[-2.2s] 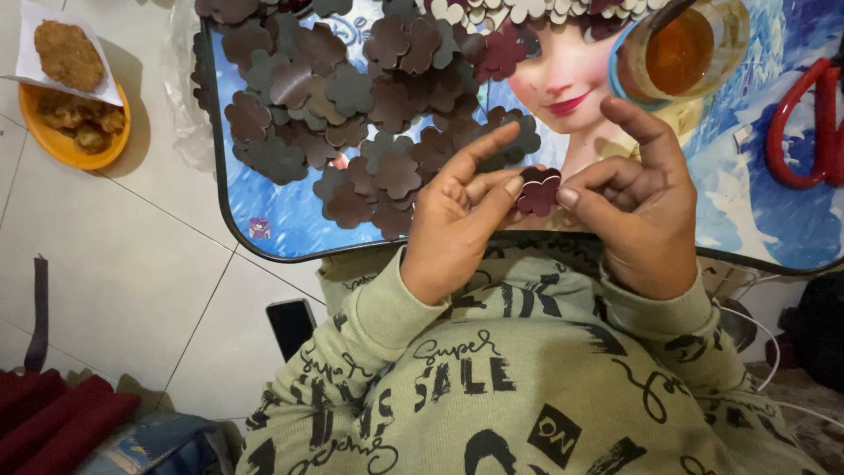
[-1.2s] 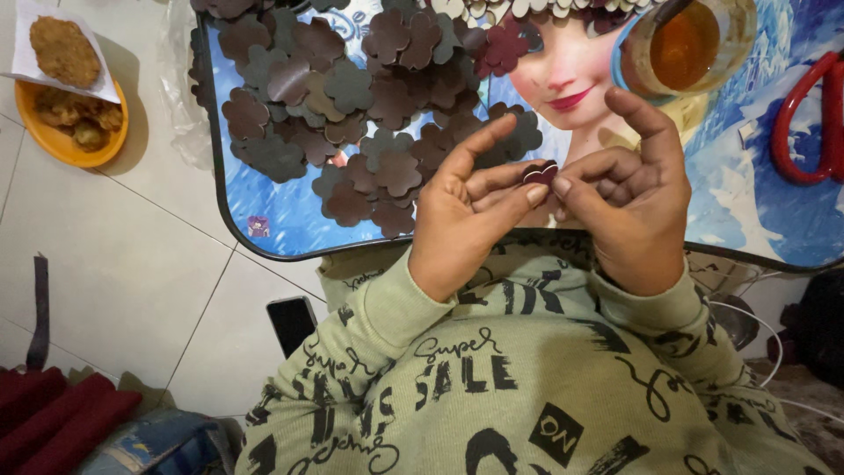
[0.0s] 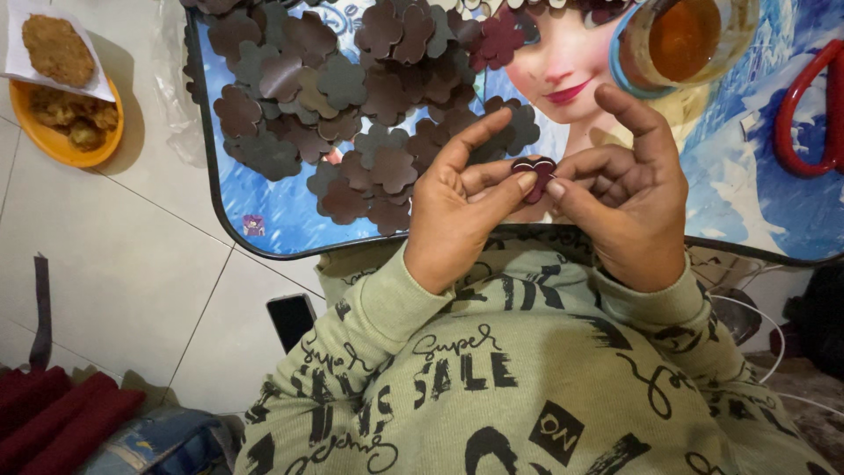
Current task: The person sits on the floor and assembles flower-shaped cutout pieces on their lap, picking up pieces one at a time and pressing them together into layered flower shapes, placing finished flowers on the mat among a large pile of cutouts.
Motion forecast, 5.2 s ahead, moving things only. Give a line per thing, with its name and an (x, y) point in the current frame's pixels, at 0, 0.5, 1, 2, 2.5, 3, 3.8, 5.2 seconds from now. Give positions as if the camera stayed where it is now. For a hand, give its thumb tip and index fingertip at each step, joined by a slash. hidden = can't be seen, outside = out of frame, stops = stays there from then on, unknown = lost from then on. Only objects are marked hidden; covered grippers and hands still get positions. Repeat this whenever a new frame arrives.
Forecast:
layered maroon and dark flower: (534, 177) (538, 177) (542, 184) (541, 184) (545, 178) (543, 182) (452, 37) hidden
left hand: (524, 179)/(506, 117) (521, 177)/(506, 116) (531, 196)/(506, 126) (534, 192)/(498, 115) (538, 201)/(503, 113) (534, 197)/(498, 113) (452, 62)/outside (495, 46)/(487, 15)
right hand: (560, 185)/(607, 90) (564, 184)/(612, 95) (576, 180)/(616, 96) (562, 183)/(612, 97) (567, 179)/(617, 98) (561, 181)/(617, 99) (584, 177)/(625, 109) (640, 121)/(694, 89)

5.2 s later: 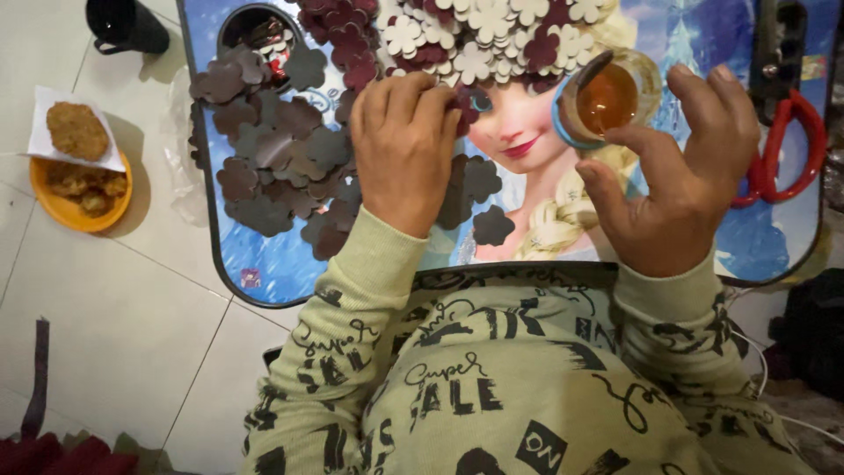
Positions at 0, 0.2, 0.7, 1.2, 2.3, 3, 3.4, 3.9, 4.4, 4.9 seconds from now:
small maroon flower cutout with white back: hidden (469, 103) (519, 186) (522, 196) (511, 232) (533, 215) (532, 219) (554, 217) (519, 223) (517, 231)
dark brown flower cutout: hidden hidden hidden hidden hidden hidden hidden (497, 193) (517, 207) (511, 223)
left hand: (455, 113)/(445, 91) (458, 112)/(452, 100) (502, 191)/(495, 169) (503, 202)/(492, 150) (495, 221)/(483, 166) (479, 208)/(469, 175) (479, 202)/(476, 197) (468, 180)/(497, 165) (499, 209)/(520, 197) (484, 196)/(522, 200)
right hand: (578, 166)/(618, 138) (576, 175)/(614, 146) (574, 231)/(569, 208) (542, 223)/(524, 201) (533, 228)/(548, 203) (549, 221)/(575, 176) (549, 225)/(578, 177) (571, 220)/(601, 166) (543, 223)/(561, 150) (538, 230)/(547, 145)

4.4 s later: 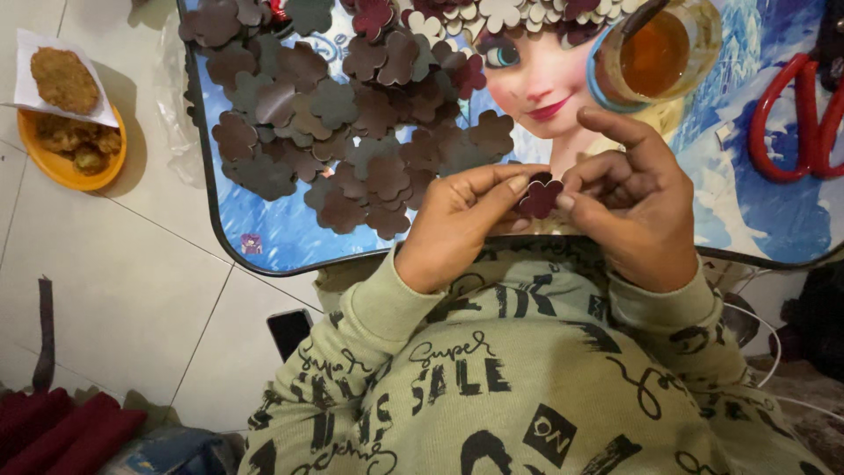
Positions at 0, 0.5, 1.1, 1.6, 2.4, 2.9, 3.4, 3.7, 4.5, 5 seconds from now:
small maroon flower cutout with white back: (539, 199) (536, 208) (534, 211) (540, 214) (542, 203) (542, 205) (397, 24) hidden hidden hidden
dark brown flower cutout: (538, 182) (531, 199) (530, 203) (538, 195) (537, 194) (537, 197) (397, 18) hidden hidden hidden
small maroon flower cutout with white back: (468, 74) (468, 74) (468, 74) (468, 74) (468, 74) (468, 74) (468, 74) (480, 77) (519, 88) (516, 104)
left hand: (518, 183)/(542, 170) (503, 169)/(544, 174) (503, 168)/(526, 148) (530, 194)/(524, 144) (532, 202)/(516, 131) (533, 209)/(503, 125) (403, 43)/outside (478, 75)/(465, 41) (522, 79)/(518, 60) (499, 112)/(500, 94)
right hand: (566, 201)/(593, 118) (560, 208)/(577, 112) (555, 211)/(570, 105) (552, 207)/(572, 100) (563, 208)/(600, 111) (573, 200)/(607, 114) (582, 193)/(623, 121) (598, 184)/(617, 136) (639, 108)/(689, 80) (623, 142)/(666, 115)

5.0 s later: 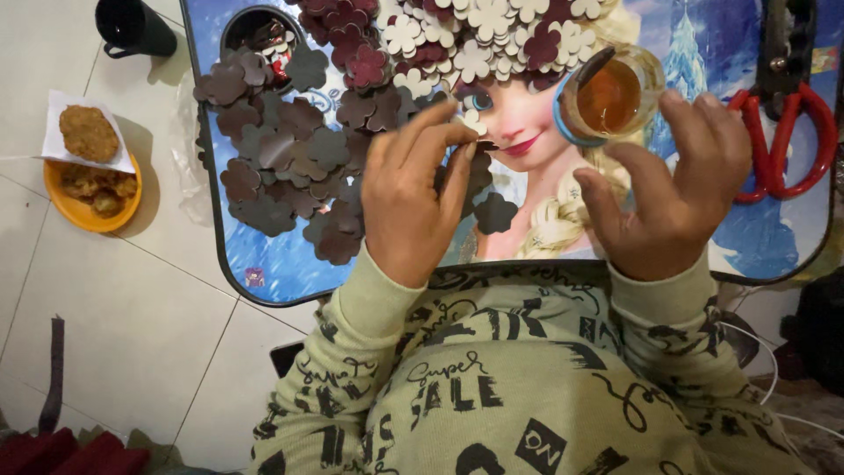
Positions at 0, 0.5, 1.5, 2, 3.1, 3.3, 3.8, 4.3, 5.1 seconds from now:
small maroon flower cutout with white back: (483, 145) (524, 199) (521, 213) (519, 253) (513, 247) (515, 249) (489, 239) (472, 230) (528, 235)
left hand: (465, 154)/(464, 139) (509, 208)/(496, 153) (503, 213)/(477, 139) (497, 243)/(496, 197) (479, 185)/(471, 167) (487, 185)/(467, 190) (471, 178)/(459, 174) (422, 152)/(415, 146) (487, 208)/(468, 147)
right hand: (579, 175)/(613, 151) (570, 238)/(558, 213) (549, 228)/(531, 209) (546, 242)/(561, 205) (532, 246)/(539, 198) (532, 246)/(536, 194) (507, 233)/(499, 179) (484, 222)/(482, 148) (550, 230)/(570, 160)

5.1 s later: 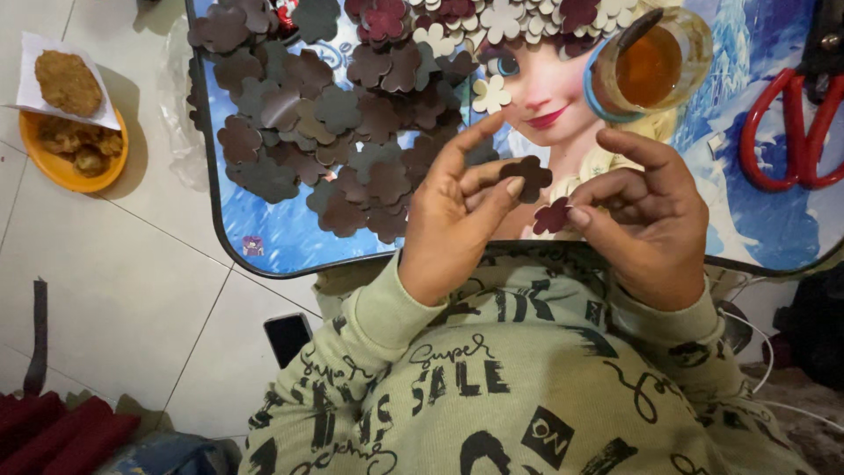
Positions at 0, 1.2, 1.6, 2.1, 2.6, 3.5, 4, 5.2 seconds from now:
small maroon flower cutout with white back: (553, 216) (535, 194) (535, 186) (536, 192) (537, 195) (537, 197) (546, 198) (536, 204)
dark brown flower cutout: (526, 178) (526, 189) (530, 181) (529, 183) (533, 187) (533, 187) (541, 190) (532, 196)
left hand: (515, 185)/(497, 116) (500, 182)/(503, 130) (523, 194)/(498, 128) (524, 193)/(497, 127) (529, 196)/(501, 130) (527, 196)/(500, 129) (538, 204)/(507, 130) (531, 209)/(509, 143)
right hand: (580, 212)/(609, 136) (557, 192)/(597, 130) (554, 190)/(594, 127) (579, 184)/(615, 125) (558, 196)/(593, 124) (559, 195)/(593, 129) (595, 188)/(618, 124) (555, 216)/(590, 145)

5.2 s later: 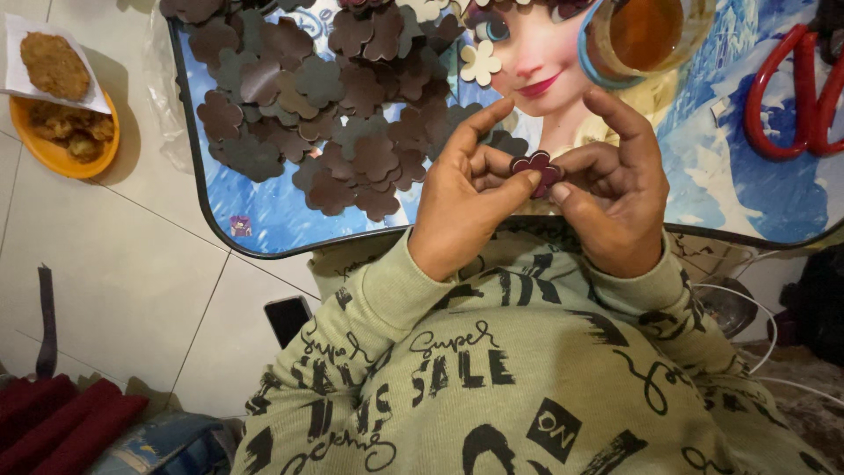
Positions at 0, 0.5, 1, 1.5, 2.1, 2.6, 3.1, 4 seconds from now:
small white flower cutout: (479, 62) (479, 62) (479, 62) (479, 62) (479, 62) (484, 68) (526, 121) (548, 158)
left hand: (532, 178)/(508, 104) (531, 179)/(510, 106) (502, 148)/(505, 111) (523, 167)/(513, 115) outside (478, 72)/(472, 37) (514, 130)/(513, 106) (525, 168)/(521, 99)
right hand: (560, 186)/(601, 102) (556, 181)/(598, 100) (558, 174)/(601, 98) (563, 176)/(601, 103) (567, 177)/(604, 101) (622, 105)/(661, 66) (604, 90)/(657, 46) (586, 202)/(572, 172)

